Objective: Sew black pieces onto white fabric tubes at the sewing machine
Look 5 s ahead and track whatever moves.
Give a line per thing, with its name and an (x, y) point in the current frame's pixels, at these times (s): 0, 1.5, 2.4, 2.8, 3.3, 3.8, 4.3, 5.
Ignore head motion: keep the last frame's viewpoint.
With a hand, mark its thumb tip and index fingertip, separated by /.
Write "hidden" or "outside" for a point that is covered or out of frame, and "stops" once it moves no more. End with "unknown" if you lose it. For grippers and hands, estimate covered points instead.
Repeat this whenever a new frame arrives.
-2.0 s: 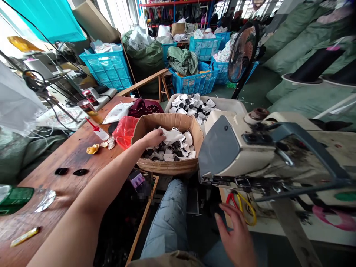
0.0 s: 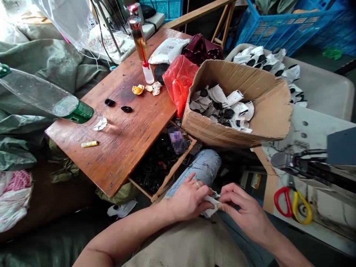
white fabric tube with black end: (211, 206) (181, 202) (256, 235) (242, 232) (238, 233) (235, 229) (231, 225) (233, 227)
small black oval piece: hidden (188, 172) (262, 208) (252, 213) (244, 219) (240, 213) (237, 208) (239, 218)
left hand: (215, 209)/(213, 198) (184, 198)/(179, 196) (268, 236)/(254, 225) (248, 233)/(243, 229) (237, 226)/(234, 226) (237, 226)/(237, 226) (240, 226)/(239, 225) (246, 228)/(238, 220)
right hand: (219, 201)/(222, 207) (189, 175)/(188, 176) (270, 211)/(260, 199) (262, 220)/(251, 217) (263, 230)/(257, 234) (244, 218)/(231, 211) (234, 210)/(235, 210) (244, 223)/(238, 222)

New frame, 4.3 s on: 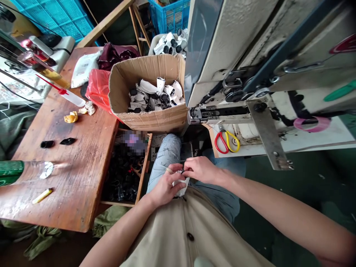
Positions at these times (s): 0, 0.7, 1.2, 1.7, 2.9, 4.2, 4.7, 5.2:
white fabric tube with black end: (182, 187) (178, 188) (177, 189) (190, 212) (179, 187) (173, 114) (188, 119) (177, 124)
small black oval piece: (183, 171) (181, 178) (180, 172) (189, 188) hidden hidden hidden hidden
left hand: (184, 183)/(185, 183) (185, 183)/(180, 180) (188, 182)/(183, 181) (192, 199)/(184, 194) (180, 163)/(176, 170) unknown
right hand: (182, 174)/(186, 173) (184, 180)/(184, 181) (190, 174)/(186, 177) (198, 196)/(202, 194) (187, 165)/(188, 172) (194, 113)/(189, 127) (192, 120)/(188, 126) (195, 116)/(192, 128)

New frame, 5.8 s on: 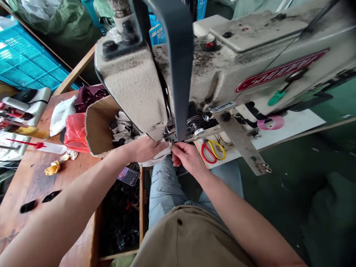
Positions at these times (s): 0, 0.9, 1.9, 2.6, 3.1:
left hand: (167, 144)/(162, 146) (167, 148)/(166, 142) (166, 141)/(164, 150) (166, 143)/(161, 153) (170, 146)/(162, 149)

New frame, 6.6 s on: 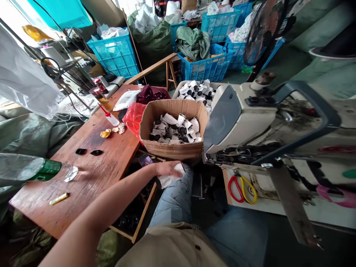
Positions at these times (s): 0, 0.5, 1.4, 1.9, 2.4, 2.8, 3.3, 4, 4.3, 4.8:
white fabric tube with black end: (171, 176) (179, 194) (174, 192) (197, 88) hidden hidden hidden hidden hidden hidden
red and yellow scissors: (241, 186) (231, 193) (210, 208) (218, 207) (244, 189) (241, 186) stops
white fabric tube with black end: hidden hidden hidden hidden hidden (157, 117) (182, 224) (182, 238) (178, 238) (141, 227)
left hand: (184, 176)/(184, 171) (182, 183)/(184, 181) (180, 177)/(186, 193) (178, 100)/(179, 102) unknown

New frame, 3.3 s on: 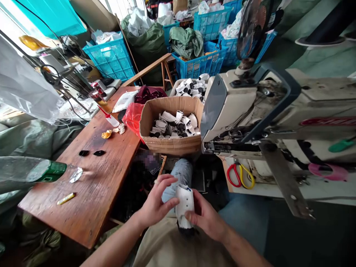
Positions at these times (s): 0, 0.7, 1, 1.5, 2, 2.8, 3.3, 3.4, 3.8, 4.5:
white fabric tube with black end: (185, 208) (186, 222) (182, 223) (147, 215) (127, 226) (145, 216) (186, 215) (186, 215) (191, 220) (189, 215)
small black oval piece: hidden hidden hidden hidden hidden (155, 192) (186, 184) (185, 185) (191, 188) (197, 198)
left hand: (180, 203)/(179, 187) (192, 213)/(189, 205) (184, 212)/(185, 208) (141, 208)/(144, 212) (124, 213)/(125, 219) (143, 205)/(144, 208) (191, 203)/(189, 202) (190, 201)/(188, 202) (196, 205)/(190, 206) (193, 211)/(194, 211)
right hand: (186, 212)/(181, 191) (192, 205)/(199, 209) (187, 209)/(192, 214) (149, 192)/(149, 194) (147, 202)/(149, 195) (156, 188)/(151, 187) (182, 181)/(183, 181) (183, 183)/(182, 183) (194, 185)/(190, 185) (201, 200)/(202, 204)

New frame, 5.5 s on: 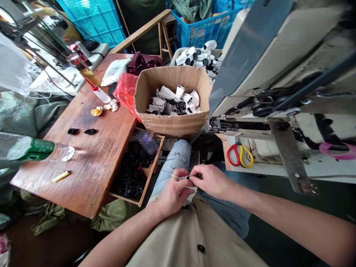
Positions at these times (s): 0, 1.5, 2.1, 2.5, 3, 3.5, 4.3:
white fabric tube with black end: (190, 195) (197, 198) (208, 217) (206, 213) (210, 212) (210, 212) (192, 177)
small black oval piece: (189, 179) (202, 178) (208, 190) (208, 187) (209, 185) hidden hidden
left hand: (192, 189)/(194, 190) (204, 188)/(204, 183) (214, 205)/(202, 195) (212, 201)/(205, 196) (214, 196)/(203, 194) (209, 190)/(201, 195) (204, 155)/(197, 161)
right hand: (193, 178)/(191, 181) (205, 183)/(205, 187) (215, 203)/(222, 203) (212, 198)/(220, 203) (213, 192)/(214, 198) (215, 191)/(217, 196) (206, 158)/(206, 169)

